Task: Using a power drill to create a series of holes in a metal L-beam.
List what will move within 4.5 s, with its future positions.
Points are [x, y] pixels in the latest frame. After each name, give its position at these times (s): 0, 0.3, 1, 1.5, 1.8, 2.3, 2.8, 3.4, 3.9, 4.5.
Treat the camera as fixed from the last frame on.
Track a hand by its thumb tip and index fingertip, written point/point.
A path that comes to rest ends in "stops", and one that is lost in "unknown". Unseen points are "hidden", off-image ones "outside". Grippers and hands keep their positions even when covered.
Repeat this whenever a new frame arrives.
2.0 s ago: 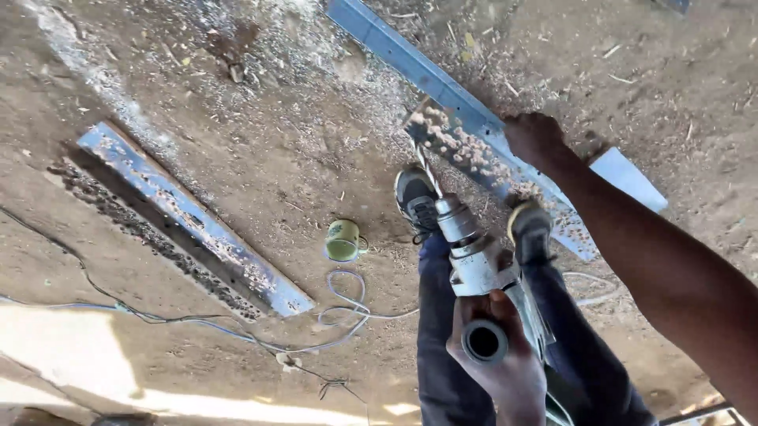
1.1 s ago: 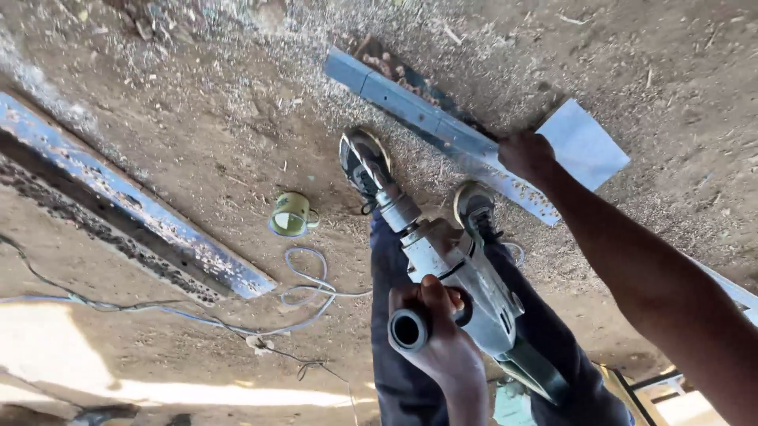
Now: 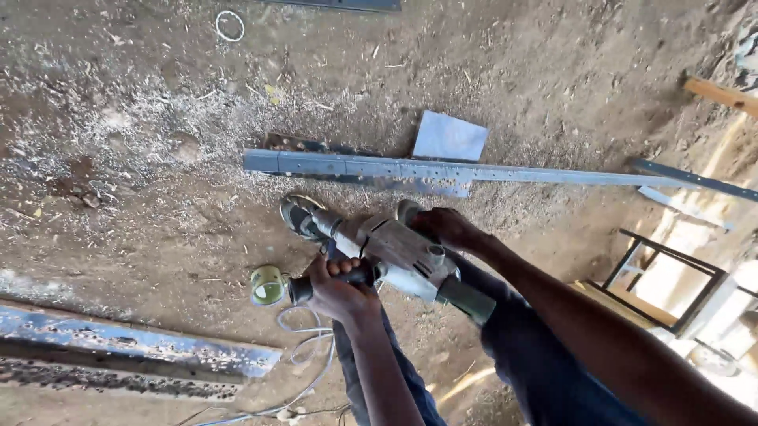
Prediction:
large grey and green power drill: [403, 254] [415, 263] [445, 257] [399, 250] [362, 224] [350, 221] [349, 220] [349, 218] [345, 222] [335, 228]
left hand: [323, 259]/[326, 272] [330, 249]/[334, 266] [370, 227]/[370, 237] [324, 229]/[329, 240] [291, 188]/[295, 197] [280, 185]/[287, 192] [277, 187]/[284, 193] [275, 186]/[280, 191] [274, 191]/[278, 196] [259, 211]/[259, 228]
right hand: [410, 217]/[425, 236] [425, 226]/[438, 246] [494, 249]/[471, 240] [439, 253]/[414, 231] [411, 238]/[386, 217] [400, 236]/[375, 218] [401, 235]/[374, 216] [402, 232]/[374, 214] [396, 236]/[372, 217] [394, 226]/[361, 204]

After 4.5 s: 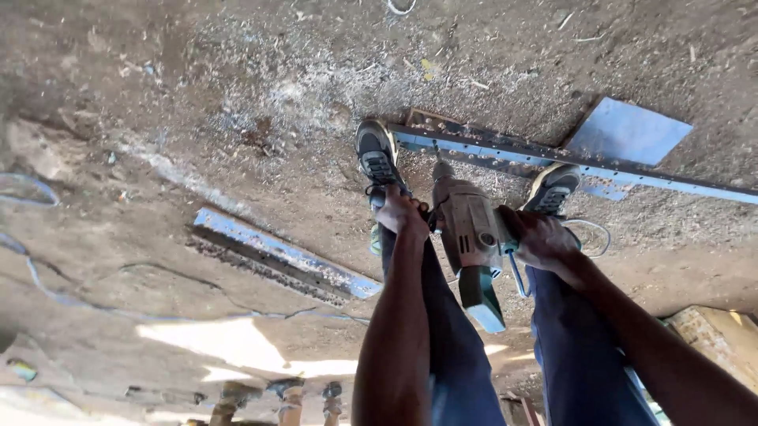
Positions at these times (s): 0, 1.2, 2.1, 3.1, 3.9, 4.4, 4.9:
large grey and green power drill: [465, 224] [460, 218] [462, 217] [469, 218] [466, 218] [466, 213] [487, 224]
left hand: [399, 188]/[395, 200] [388, 185]/[392, 194] [389, 180]/[390, 187] [390, 182]/[401, 191] [384, 182]/[396, 194] [394, 178]/[408, 196] [410, 187]/[442, 204]
right hand: [529, 240]/[499, 209] [515, 243]/[499, 208] [516, 241]/[497, 205] [521, 246]/[509, 212] [510, 238]/[503, 207] stops

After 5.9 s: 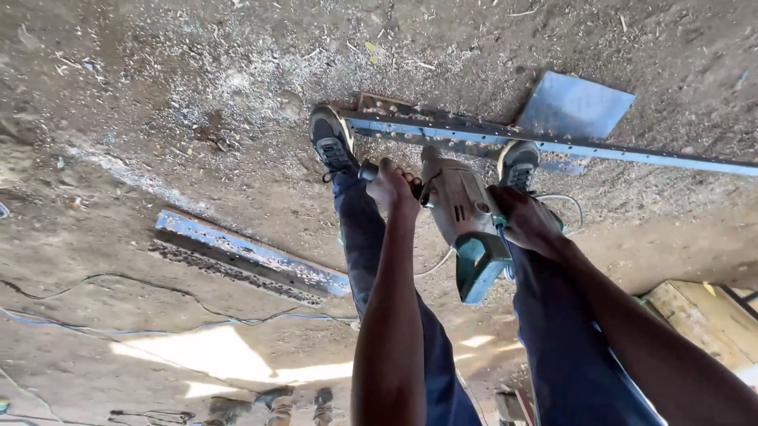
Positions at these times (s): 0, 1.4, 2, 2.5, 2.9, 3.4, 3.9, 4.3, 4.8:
large grey and green power drill: [458, 201] [443, 214] [447, 201] [448, 203] [448, 194] [439, 199] stops
left hand: [393, 162]/[389, 169] [375, 183]/[373, 185] [367, 167]/[381, 178] [375, 169]/[389, 185] [366, 155]/[379, 172] [390, 167]/[398, 176] [371, 178]/[383, 184] [357, 161]/[374, 172] [366, 160]/[373, 170]
right hand: [505, 226]/[489, 195] [500, 227]/[481, 204] [501, 215]/[485, 189] [497, 218]/[490, 193] [494, 213]/[487, 188] [487, 224]/[486, 198] [480, 221]/[485, 196] stops

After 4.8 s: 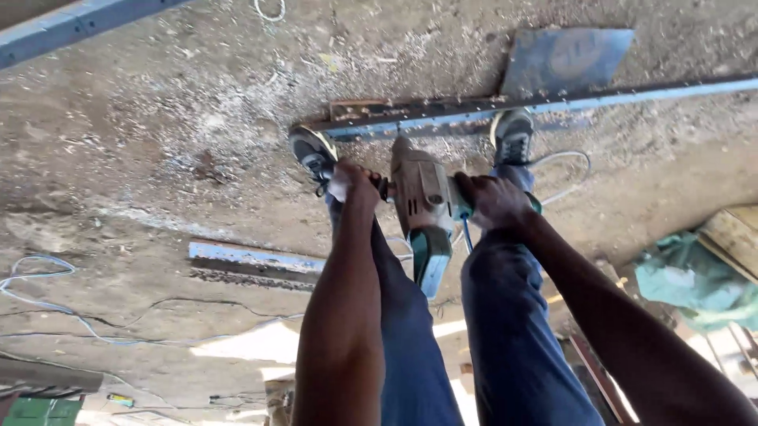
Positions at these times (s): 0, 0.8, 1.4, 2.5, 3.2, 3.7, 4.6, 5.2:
left hand: [344, 168]/[354, 176] [349, 183]/[360, 189] [349, 184]/[357, 190] [340, 175]/[349, 181] [351, 171]/[364, 181] [348, 183]/[351, 185] [347, 174]/[350, 181] [354, 168]/[357, 172]

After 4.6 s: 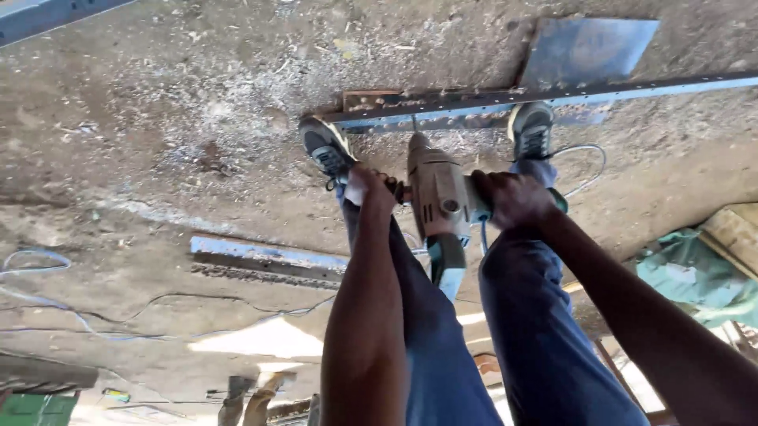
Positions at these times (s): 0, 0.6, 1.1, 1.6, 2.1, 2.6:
large grey and green power drill: [438, 194] [430, 197] [435, 194] [435, 192] [436, 198] [470, 208]
left hand: [360, 171]/[364, 178] [364, 165]/[368, 168] [349, 175]/[366, 184] [360, 175]/[370, 182] [360, 170]/[374, 180] [393, 183]/[396, 192]
right hand: [483, 216]/[480, 187] [481, 220]/[473, 187] [482, 220]/[478, 184] [486, 212]/[476, 180] [489, 211]/[479, 184] [526, 224]/[503, 183]

